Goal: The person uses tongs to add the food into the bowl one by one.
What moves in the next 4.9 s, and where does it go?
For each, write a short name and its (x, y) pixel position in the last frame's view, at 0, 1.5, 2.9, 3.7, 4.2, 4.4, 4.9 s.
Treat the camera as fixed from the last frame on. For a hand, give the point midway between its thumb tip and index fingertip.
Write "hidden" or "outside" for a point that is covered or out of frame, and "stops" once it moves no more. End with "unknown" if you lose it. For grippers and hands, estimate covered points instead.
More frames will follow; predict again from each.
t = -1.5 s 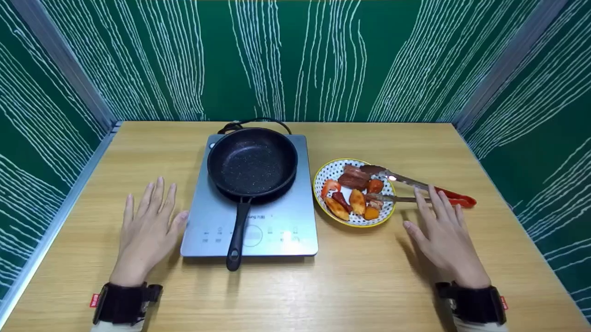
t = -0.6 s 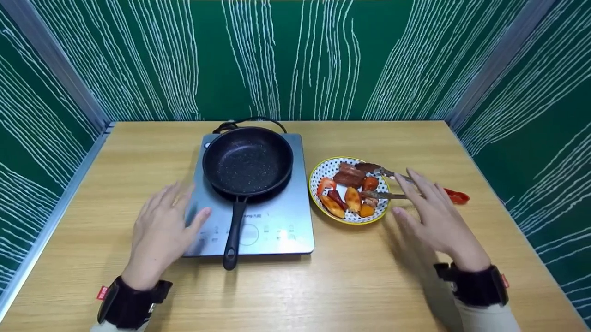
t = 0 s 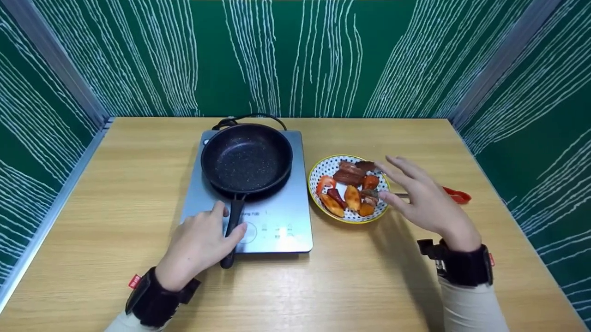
metal tongs with red handle: (403, 191) (403, 191) (410, 188) (410, 179) (411, 185) (410, 187) (405, 188)
left hand: (249, 219) (210, 200) stops
right hand: (391, 177) (394, 177) (428, 189) (427, 186) (421, 187) (418, 190) (413, 192)

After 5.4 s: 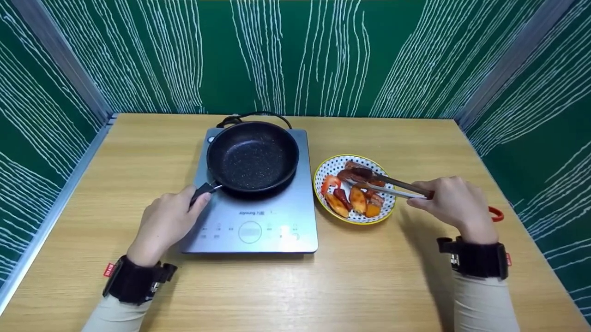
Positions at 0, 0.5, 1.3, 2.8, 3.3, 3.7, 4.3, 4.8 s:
metal tongs with red handle: (413, 191) (408, 190) (410, 187) (354, 162) (313, 157) (304, 149) (295, 147) (303, 147)
brown pork rib piece: (351, 177) (349, 176) (350, 173) (291, 142) (255, 148) (250, 145) (245, 148) (245, 149)
right hand: (420, 195) (415, 196) (419, 190) (368, 164) (329, 157) (317, 150) stops

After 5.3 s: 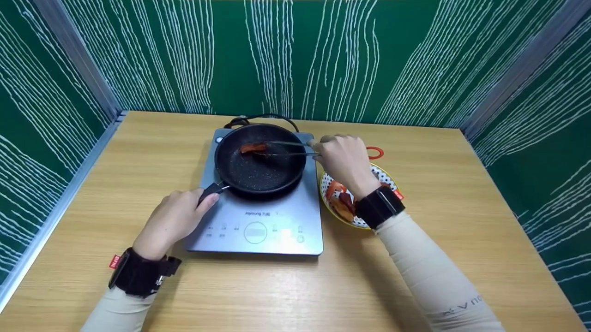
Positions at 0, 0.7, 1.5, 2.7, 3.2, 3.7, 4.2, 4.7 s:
metal tongs with red handle: (310, 149) (309, 152) (393, 158) (423, 184) (421, 184) (421, 184) (416, 175) (371, 156)
brown pork rib piece: (367, 175) (367, 175) (367, 175) (360, 176) (360, 176) (362, 175) (354, 163) (306, 144)
right hand: (324, 148) (321, 149) (400, 160) (430, 187) (426, 189) (429, 187) (424, 177) (382, 155)

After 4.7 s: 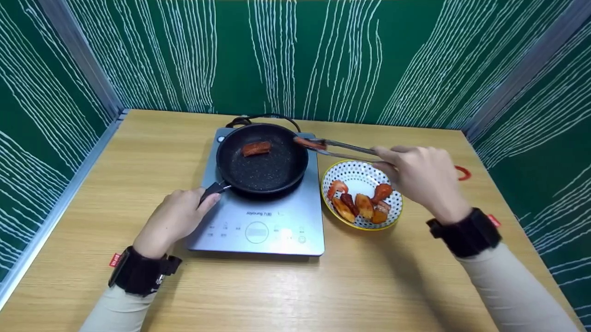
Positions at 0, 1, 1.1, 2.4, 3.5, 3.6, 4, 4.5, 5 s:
metal tongs with red handle: (374, 157) (324, 150) (322, 150) (322, 153) (417, 181) (419, 184) (415, 189) (405, 194) (411, 190)
brown pork rib piece: (309, 144) (284, 150) (282, 150) stops
right hand: (385, 156) (346, 146) (344, 147) (337, 155) (425, 181) (426, 184) (419, 190) stops

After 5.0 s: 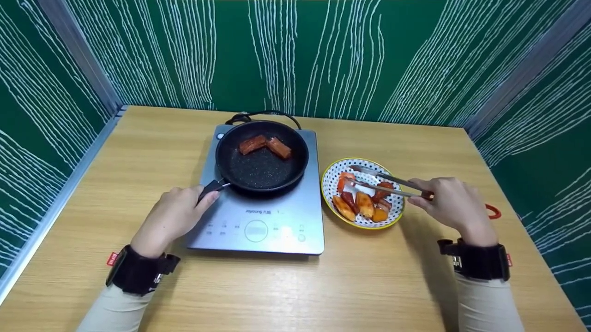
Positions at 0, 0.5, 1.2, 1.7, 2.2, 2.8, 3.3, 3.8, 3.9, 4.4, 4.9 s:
metal tongs with red handle: (412, 189) (414, 193) (405, 188) (403, 187) (403, 186) (408, 189) (412, 184) (385, 167) (374, 165) (326, 159) (316, 164)
orange shrimp: (344, 180) (345, 180) (346, 176) (348, 176) (351, 175) (355, 181) (354, 172) (323, 152) (311, 152) (275, 153) (269, 159)
right hand: (418, 191) (420, 195) (411, 191) (410, 190) (412, 189) (414, 192) (415, 184) (394, 165) (382, 163) (336, 161) (329, 167)

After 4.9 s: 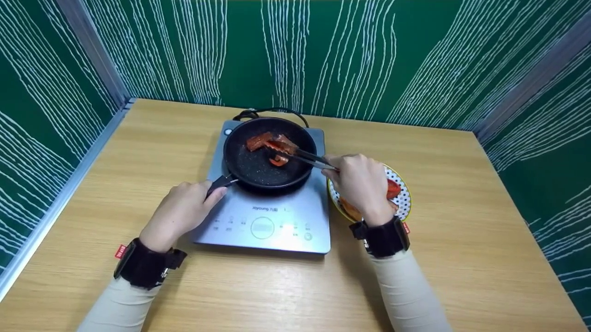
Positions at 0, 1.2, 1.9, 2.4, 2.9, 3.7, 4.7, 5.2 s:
metal tongs with red handle: (325, 163) (321, 166) (339, 164) (392, 172) (436, 190) (460, 204) (450, 200) (445, 199)
small orange-brown chicken drumstick: (392, 189) (392, 189) (392, 189) (392, 189) (392, 189) (389, 190) (380, 184) (379, 181)
right hand: (338, 166) (333, 168) (348, 164) (397, 169) (437, 189) (464, 204) (455, 200) (450, 200)

